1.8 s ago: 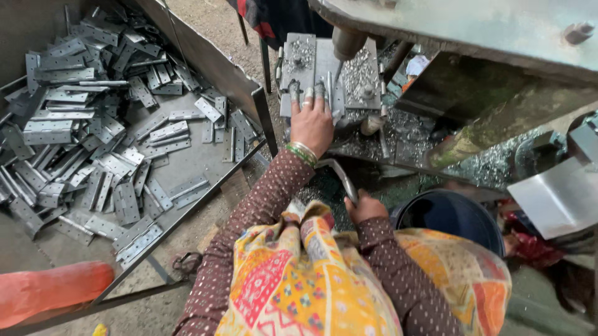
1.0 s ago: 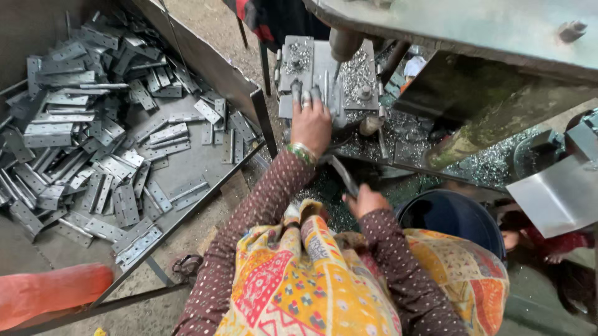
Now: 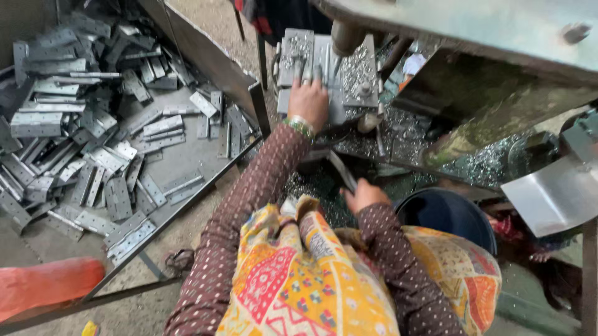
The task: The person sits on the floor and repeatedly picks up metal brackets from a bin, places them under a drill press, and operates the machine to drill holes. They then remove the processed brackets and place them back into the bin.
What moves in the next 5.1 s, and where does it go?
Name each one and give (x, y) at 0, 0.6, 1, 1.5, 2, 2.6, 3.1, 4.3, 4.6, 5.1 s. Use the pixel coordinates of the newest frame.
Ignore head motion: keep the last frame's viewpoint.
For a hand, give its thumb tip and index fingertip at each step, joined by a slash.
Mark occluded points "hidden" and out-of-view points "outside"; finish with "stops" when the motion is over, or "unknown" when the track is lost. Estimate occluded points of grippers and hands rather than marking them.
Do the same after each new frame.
steel hinge bracket: (118, 199) (118, 199) (107, 195) (266, 97) (332, 102) (331, 81) (330, 73) (350, 125) (325, 99) (327, 104)
left hand: (321, 99)/(317, 98) (230, 149)/(227, 135) (113, 206)/(106, 198) (254, 102)/(247, 88) (332, 123)/(328, 104) (326, 102)/(324, 93) (327, 97)/(324, 96) (338, 146)/(338, 137) (336, 108)/(334, 98) (325, 114)/(315, 93)

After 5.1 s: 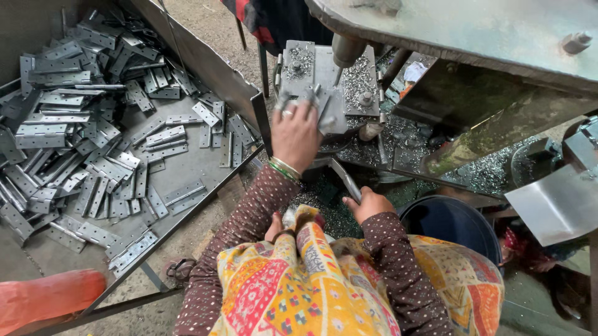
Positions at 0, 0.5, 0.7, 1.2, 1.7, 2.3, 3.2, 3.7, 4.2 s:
steel hinge bracket: (322, 110) (329, 99) (329, 94) (326, 85) (322, 70) (326, 62) stops
steel hinge bracket: (133, 252) (133, 252) (133, 252) (133, 252) (133, 252) (133, 252) (177, 176) (330, 115) (330, 102)
left hand: (320, 120)/(311, 100) (329, 121)/(322, 104) (326, 122)/(321, 103) (324, 115)/(318, 111) (320, 110)/(318, 108) (307, 140)/(304, 125) (177, 188)/(182, 173) (339, 146)/(318, 121) (326, 124)/(324, 108)

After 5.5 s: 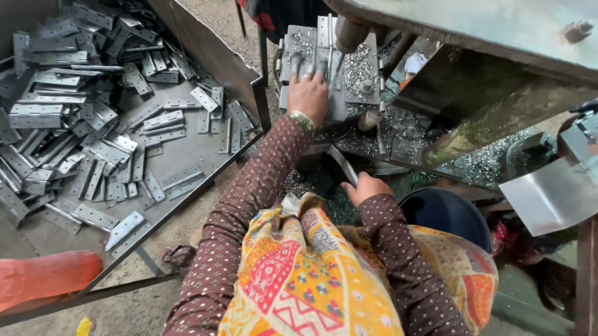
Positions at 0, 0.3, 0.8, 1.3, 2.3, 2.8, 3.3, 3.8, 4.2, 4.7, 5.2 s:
bent metal lever handle: (343, 164) (339, 169) (340, 173) (344, 170) (335, 176) (336, 176) (337, 176) (346, 170) (348, 163) (346, 161) (364, 176)
steel hinge bracket: (329, 69) (329, 57) (330, 53) (350, 130) (326, 91) (328, 79) (330, 70) (334, 50) (347, 50) stops
steel hinge bracket: (94, 217) (94, 217) (94, 217) (94, 217) (94, 217) (94, 217) (94, 217) (94, 217) (94, 217) (76, 209) (275, 89)
left hand: (322, 97)/(320, 94) (322, 90)/(322, 87) (323, 81)/(324, 81) (333, 136)/(333, 127) (326, 111)/(320, 100) (327, 99)/(323, 94) (321, 96)/(320, 89) (334, 99)/(333, 95) (134, 179)/(118, 176) (86, 213)/(73, 213) (264, 95)/(258, 78)
right hand: (344, 191)/(361, 192) (337, 192)/(351, 191) (339, 196)/(354, 195) (343, 192)/(360, 193) (335, 195)/(347, 192) (337, 194)/(349, 194) (338, 197)/(352, 193) (343, 197)/(357, 197) (348, 189)/(367, 191) (347, 188)/(365, 192) (363, 200)/(378, 202)

